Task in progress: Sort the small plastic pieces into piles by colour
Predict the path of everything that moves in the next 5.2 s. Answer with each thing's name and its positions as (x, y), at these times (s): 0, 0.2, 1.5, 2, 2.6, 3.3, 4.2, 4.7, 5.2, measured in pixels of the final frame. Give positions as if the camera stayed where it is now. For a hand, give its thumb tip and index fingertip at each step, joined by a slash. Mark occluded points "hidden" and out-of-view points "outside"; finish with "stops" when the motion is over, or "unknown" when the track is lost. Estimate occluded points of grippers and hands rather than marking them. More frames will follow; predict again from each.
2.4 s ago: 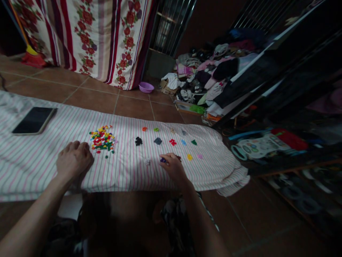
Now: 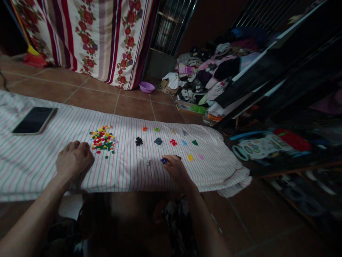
left hand: (88, 149)/(88, 149) (89, 150)/(90, 148) (88, 150)/(87, 149) (90, 152)/(86, 143) (90, 153)/(86, 142) (90, 152)/(86, 143) stops
right hand: (166, 165)/(161, 158) (166, 163)/(161, 158) (161, 158)/(156, 155) (126, 150)/(119, 145) (117, 143)/(114, 138) (116, 144)/(115, 142) (115, 144)/(115, 143) (118, 142)/(118, 141) (122, 142)/(118, 140)

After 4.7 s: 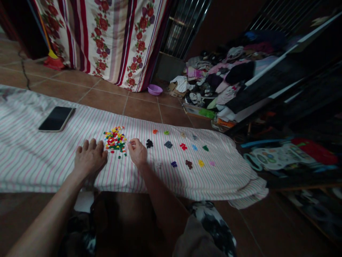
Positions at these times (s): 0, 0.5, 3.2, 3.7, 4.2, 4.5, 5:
small grey plastic piece: (129, 143) (130, 143) (197, 140) (197, 140) hidden hidden hidden
right hand: (130, 144)/(130, 142) (133, 144)/(130, 141) (199, 143)/(197, 141) (199, 143)/(197, 140) unknown

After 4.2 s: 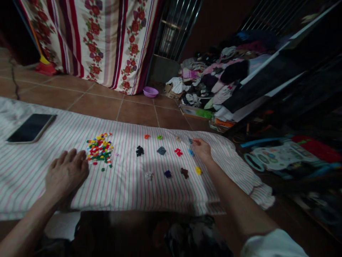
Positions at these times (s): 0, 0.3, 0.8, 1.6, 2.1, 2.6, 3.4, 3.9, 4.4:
small beige plastic piece: hidden hidden hidden (111, 148) (112, 147) (123, 156) (181, 141) (181, 139) hidden

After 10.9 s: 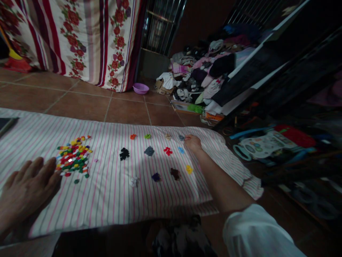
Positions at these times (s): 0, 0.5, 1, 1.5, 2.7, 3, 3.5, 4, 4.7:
small white plastic piece: hidden hidden hidden hidden hidden hidden (86, 154) (110, 163) (138, 176)
right hand: (187, 142)/(184, 138) (187, 141)/(183, 138) (185, 138)/(180, 136) (148, 139)/(142, 139) (90, 154)/(87, 155) (89, 154)/(86, 155) (91, 156)/(86, 155) (113, 166)/(109, 164) (140, 177)/(138, 174)

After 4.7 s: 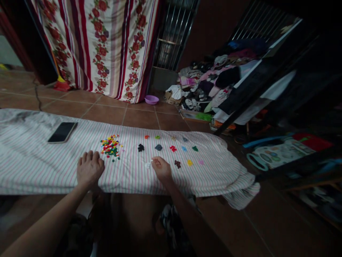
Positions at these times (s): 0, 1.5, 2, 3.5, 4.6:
small pink plastic piece: (123, 148) (123, 148) (123, 148) (135, 146) (203, 162)
right hand: (152, 162)/(151, 160) (146, 165)/(143, 164) (149, 159)/(146, 157) (138, 150)/(135, 149) (206, 166)/(202, 163)

